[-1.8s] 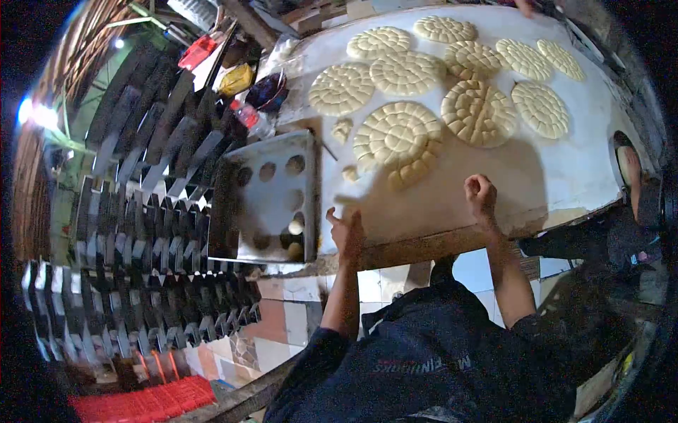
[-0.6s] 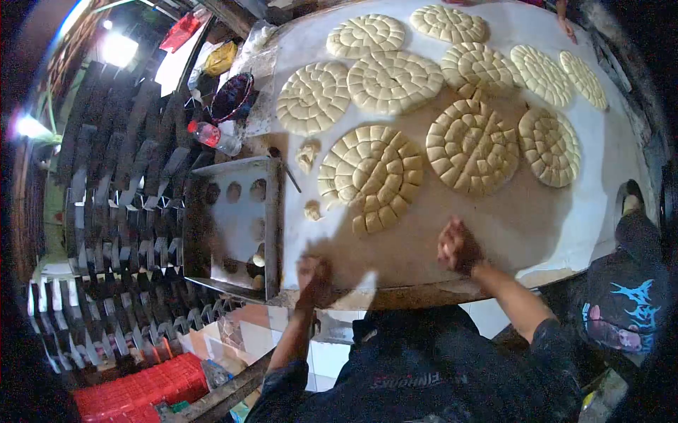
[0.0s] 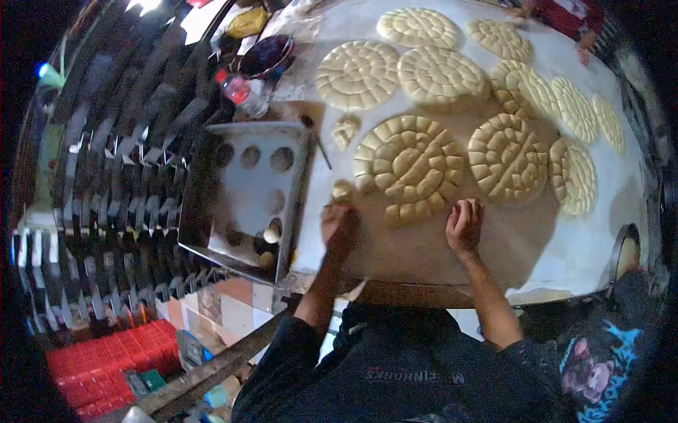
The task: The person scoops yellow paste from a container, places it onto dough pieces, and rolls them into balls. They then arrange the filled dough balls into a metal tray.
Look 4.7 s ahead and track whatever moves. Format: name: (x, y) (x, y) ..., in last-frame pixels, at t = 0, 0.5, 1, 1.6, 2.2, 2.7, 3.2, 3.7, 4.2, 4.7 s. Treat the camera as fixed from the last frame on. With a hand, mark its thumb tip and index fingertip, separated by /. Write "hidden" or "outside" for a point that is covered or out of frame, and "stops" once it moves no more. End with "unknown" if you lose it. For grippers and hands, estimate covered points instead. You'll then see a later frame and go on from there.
small dough ball: (340, 219) (240, 248) (243, 251) stops
small dough ball: (462, 222) (387, 233) (317, 233) (252, 233) stops
small dough ball: hidden hidden hidden (380, 233) (346, 288) (378, 218) (379, 229) (381, 234) (226, 247) (227, 247)
small dough ball: hidden hidden hidden hidden (401, 282) (461, 230) (446, 234) (455, 228) (292, 236) (233, 228)
left hand: (354, 219)/(351, 212) (253, 257)/(243, 242) (242, 252)/(232, 238) (397, 233)/(381, 228) (347, 287)/(343, 278) (395, 228)/(385, 217) (388, 232)/(386, 228) (389, 237)/(390, 228) (233, 247)/(219, 236) (248, 252)/(230, 240)
right hand: (453, 216)/(455, 213) (367, 242)/(369, 235) (317, 244)/(317, 237) (469, 248)/(472, 250) (399, 289)/(408, 276) (456, 234)/(463, 230) (451, 231)/(455, 224) (450, 224)/(452, 221) (266, 247)/(266, 232) (339, 245)/(344, 239)

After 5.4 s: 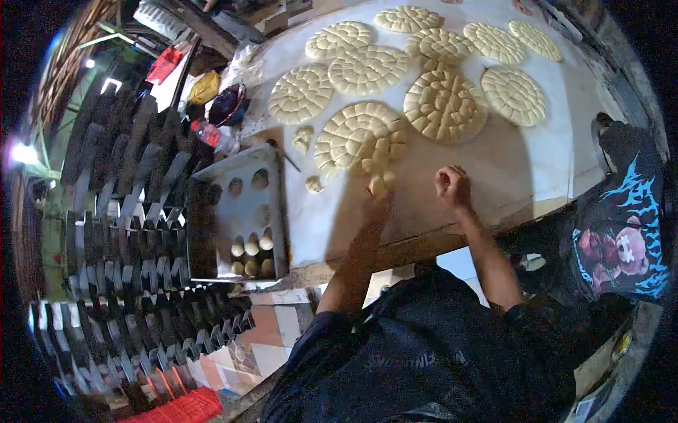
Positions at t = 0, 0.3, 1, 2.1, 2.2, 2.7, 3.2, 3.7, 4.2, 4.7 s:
small dough ball: (377, 187) (364, 252) (344, 200) (371, 225) (360, 247) (221, 269) stops
small dough ball: hidden (386, 244) (433, 178) (416, 189) (435, 193) (222, 248) stops
small dough ball: hidden hidden hidden hidden hidden hidden hidden (320, 164) (339, 228) (314, 237)
small dough ball: hidden hidden hidden hidden hidden hidden hidden hidden (358, 225) (460, 208)
left hand: (387, 184)/(386, 186) (367, 252)/(359, 240) (364, 198)/(352, 190) (366, 224)/(371, 218) (362, 244)/(363, 233) (219, 265)/(220, 269) (270, 218)/(260, 205) (329, 157)/(312, 162) (337, 226)/(335, 221) (336, 233)/(325, 224)
right hand: (437, 174)/(441, 177) (384, 237)/(384, 227) (420, 181)/(421, 172) (398, 183)/(402, 183) (413, 193)/(418, 194) (209, 256)/(204, 248) (363, 178)/(367, 178) (429, 178)/(434, 180) (357, 224)/(361, 217) (453, 199)/(457, 192)

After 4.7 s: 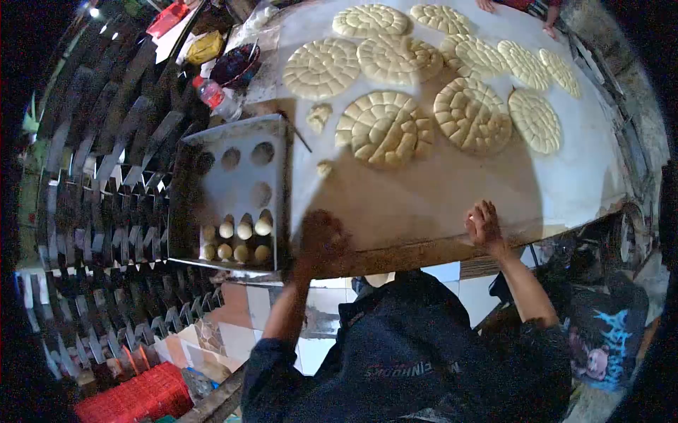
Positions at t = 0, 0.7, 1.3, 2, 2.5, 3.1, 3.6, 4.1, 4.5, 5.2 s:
small dough ball: (322, 229) (363, 198) (369, 224) (338, 238) (339, 221) (338, 241) (334, 252) (186, 252) stops
small dough ball: (476, 221) (438, 187) (446, 204) (358, 228) (460, 210) (458, 213) (450, 205) (187, 245) (198, 249) (198, 249)
left hand: (348, 228)/(336, 216) (378, 197)/(373, 190) (377, 223)/(375, 217) (347, 231)/(347, 222) (355, 214)/(336, 200) (357, 232)/(348, 222) (338, 252)/(340, 237) (184, 252)/(181, 241) (200, 253)/(188, 245) (331, 135)/(330, 137)
right hand: (471, 211)/(475, 204) (440, 181)/(440, 173) (437, 192)/(439, 193) (339, 218)/(348, 218) (456, 200)/(457, 203) (449, 206)/(451, 203) (438, 200)/(441, 199) (177, 254)/(169, 244) (310, 203)/(315, 198) (458, 189)/(461, 192)

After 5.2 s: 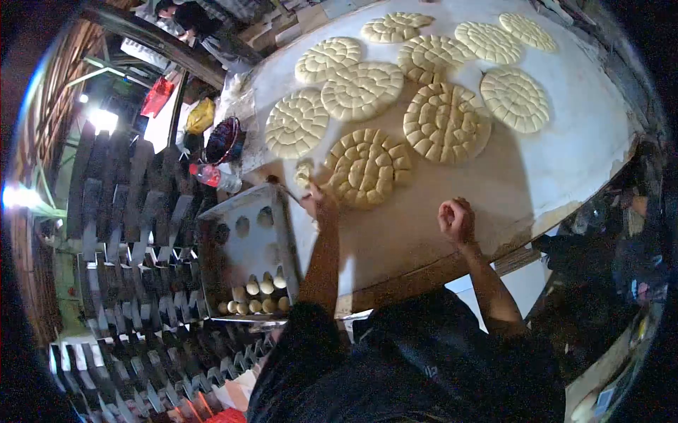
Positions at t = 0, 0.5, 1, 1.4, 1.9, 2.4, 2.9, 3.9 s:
small dough ball: (320, 180) (346, 253) (330, 256) (358, 285) (340, 281) (350, 286) (221, 296) (222, 297)
small dough ball: hidden (370, 247) (464, 221) (453, 237) (456, 211) (446, 218) (229, 292) (229, 290)
left hand: (318, 187)/(319, 188) (334, 261)/(335, 254) (355, 257)/(343, 250) (376, 269)/(372, 269) (358, 268)/(352, 259) (337, 289)/(340, 278) (215, 305)/(201, 294) (344, 192)/(330, 197)
right hand: (439, 210)/(444, 210) (361, 253)/(364, 245) (446, 222)/(453, 213) (439, 228)/(437, 229) (441, 212)/(441, 208) (425, 220)/(431, 216) (221, 301)/(216, 295) (453, 198)/(457, 198)

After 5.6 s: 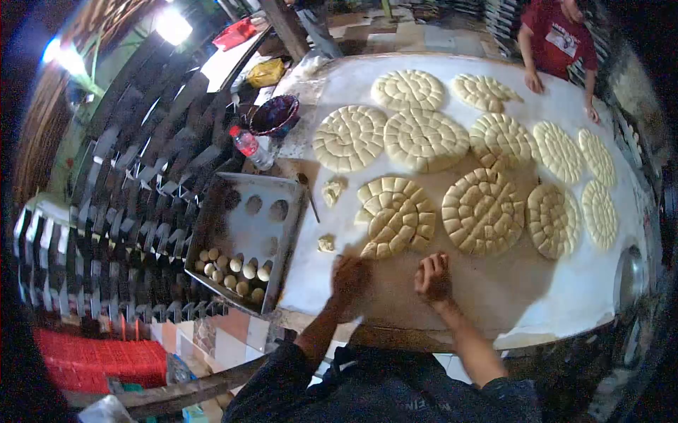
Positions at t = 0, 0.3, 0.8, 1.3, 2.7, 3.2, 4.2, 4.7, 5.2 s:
small dough ball: (351, 272) (320, 297) (309, 309) (252, 253) stops
small dough ball: (429, 277) (455, 288) (447, 306) (268, 255) stops
small dough ball: hidden hidden hidden hidden (310, 312) (364, 278) (362, 275) (224, 245) (228, 245)
small dough ball: hidden hidden hidden hidden (392, 315) (426, 280) (428, 273) (288, 251) (240, 248)
left hand: (364, 275)/(359, 273) (338, 290)/(338, 286) (312, 312)/(313, 298) (249, 262)/(246, 246) (322, 313)/(321, 301) (378, 280)/(372, 272) (374, 284)/(375, 273) (231, 255)/(227, 242) (257, 266)/(248, 249)
right hand: (422, 275)/(424, 270) (442, 288)/(444, 284) (420, 298)/(424, 296) (259, 269)/(258, 260) (379, 321)/(387, 311) (417, 283)/(424, 277) (417, 264)/(420, 262) (264, 255)/(267, 244) (308, 253)/(312, 249)

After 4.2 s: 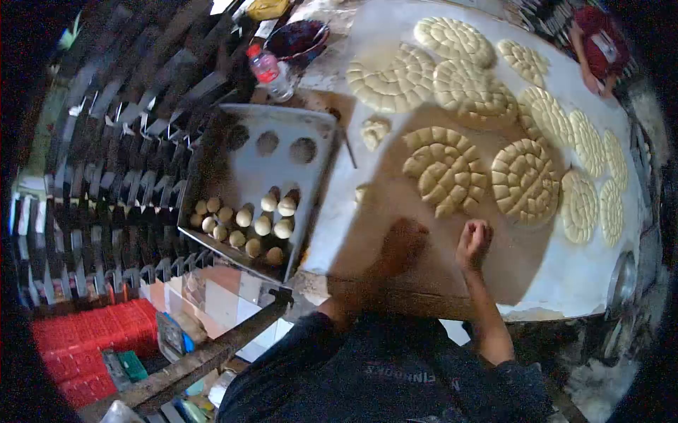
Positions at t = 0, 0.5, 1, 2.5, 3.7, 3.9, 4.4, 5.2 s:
small dough ball: (407, 236) (230, 194) stops
small dough ball: (472, 238) (325, 204) (250, 197) stops
small dough ball: hidden hidden hidden (362, 262) (437, 264) (377, 248) (375, 234) (201, 190)
small dough ball: hidden hidden hidden (441, 284) (460, 274) (494, 253) (489, 238) (224, 192)
left hand: (418, 245)/(421, 234) (238, 207)/(233, 190) (287, 226)/(274, 203) (369, 265)/(363, 255) (437, 266)/(436, 254) (398, 253)/(394, 243) (391, 240)/(389, 234) (211, 189)/(205, 175)
right hand: (469, 229)/(471, 227) (297, 211)/(301, 197) (356, 209)/(362, 205) (434, 276)/(437, 273) (453, 274)/(460, 263) (479, 254)/(481, 245) (474, 240)/(479, 234) (221, 199)/(224, 181)

